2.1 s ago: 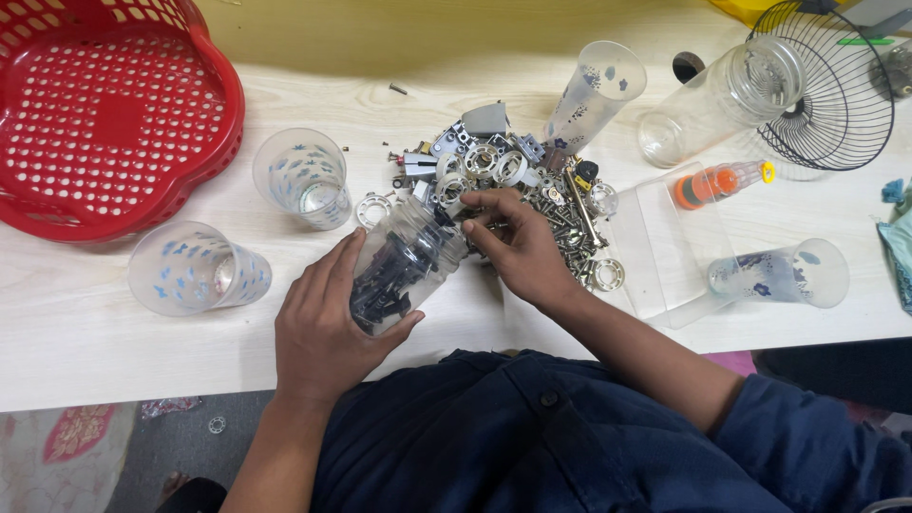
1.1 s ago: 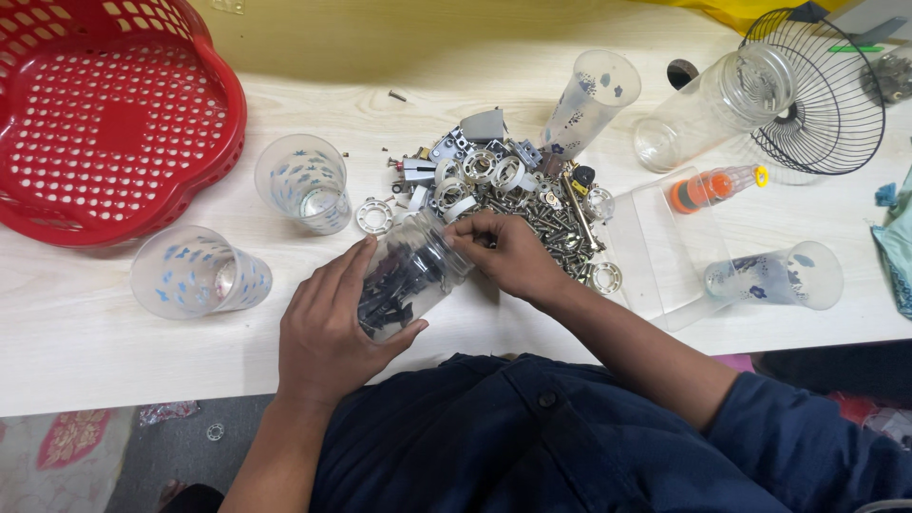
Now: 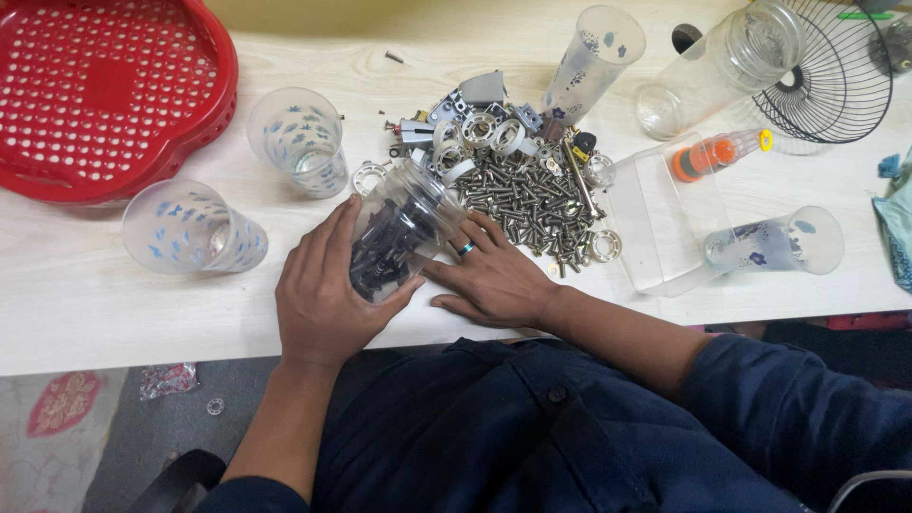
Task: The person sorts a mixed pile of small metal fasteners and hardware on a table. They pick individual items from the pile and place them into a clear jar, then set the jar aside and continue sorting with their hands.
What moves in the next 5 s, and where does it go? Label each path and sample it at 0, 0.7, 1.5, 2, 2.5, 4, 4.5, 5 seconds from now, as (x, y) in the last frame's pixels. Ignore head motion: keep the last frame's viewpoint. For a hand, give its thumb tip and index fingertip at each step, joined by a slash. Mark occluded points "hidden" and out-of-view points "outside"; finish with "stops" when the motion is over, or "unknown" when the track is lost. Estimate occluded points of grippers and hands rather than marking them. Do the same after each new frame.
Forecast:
clear jar of black parts: (399, 232) (393, 228) (407, 253) (434, 242) (446, 179) outside outside outside
left hand: (419, 279)/(353, 197) (412, 275)/(342, 199) (424, 311)/(337, 233) (423, 304)/(372, 217) (383, 242)/(363, 185) (348, 125)/(208, 30) (347, 109)/(204, 19) (382, 129)/(241, 39)
right hand: (428, 304)/(410, 259) (440, 268)/(441, 229) (422, 306)/(430, 211) (424, 303)/(451, 192) (429, 247)/(471, 126) (359, 40)/outside (315, 20)/outside (323, 54)/outside

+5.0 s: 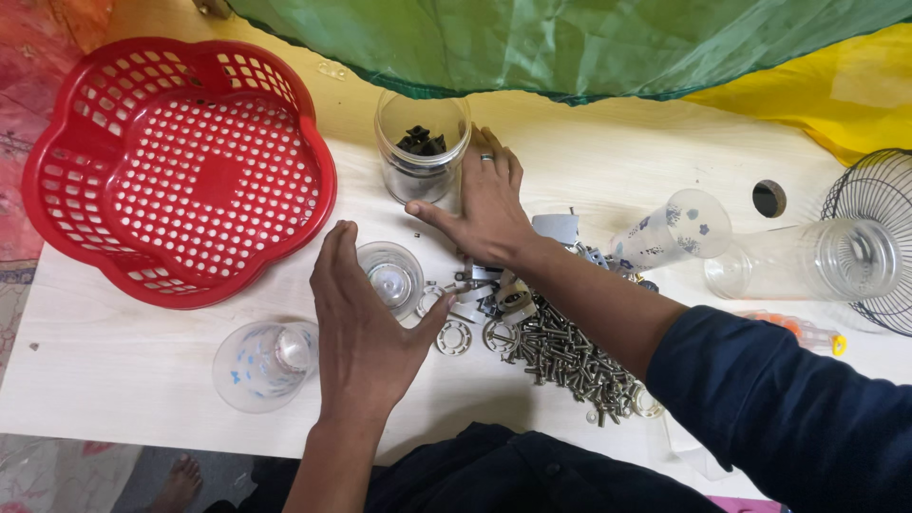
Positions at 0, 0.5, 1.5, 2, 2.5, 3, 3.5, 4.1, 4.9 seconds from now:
frosted cup with light blue pattern: (382, 284) (375, 296) (416, 365) (396, 401) (421, 387) (438, 383) (442, 367) (452, 358) (455, 371)
left hand: (449, 302)/(344, 227) (417, 318)/(344, 243) (457, 402)/(399, 380) (454, 437)/(432, 370) (468, 431)/(466, 366) (489, 419)/(474, 351) (495, 406)/(474, 335) (499, 401)/(490, 331) (504, 412)/(489, 342)
right hand: (404, 212)/(460, 128) (434, 236)/(468, 194) (547, 356)/(543, 324) (559, 387)/(560, 353) (540, 408)/(524, 380) (527, 383)/(534, 338) (539, 372)/(534, 345) (542, 361)/(539, 335) (543, 349)/(539, 338)

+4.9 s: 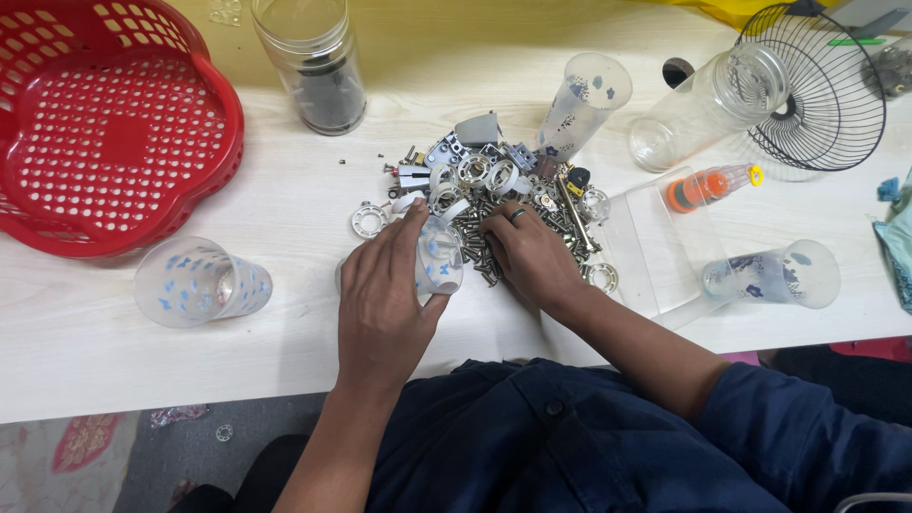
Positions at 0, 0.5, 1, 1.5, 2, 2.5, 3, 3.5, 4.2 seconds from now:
frosted cup with light blue pattern: (405, 266) (406, 260) (428, 256) (428, 258) (425, 258) (420, 259) stops
small metal fastener: hidden hidden (513, 181) (453, 247) hidden hidden hidden hidden hidden
left hand: (452, 286)/(419, 209) (452, 282)/(417, 200) (475, 291)/(438, 193) (473, 294)/(437, 199) (470, 290)/(433, 199) (467, 287)/(426, 200) (462, 285)/(416, 202) (459, 278)/(405, 195) (460, 282)/(415, 199)
right hand: (490, 239)/(485, 230) (493, 237)/(481, 218) (520, 199)/(516, 180) (467, 262)/(451, 238) (494, 252)/(496, 218) (495, 244)/(493, 226) (497, 240)/(498, 226) (501, 238)/(499, 226) (508, 217)/(507, 206)

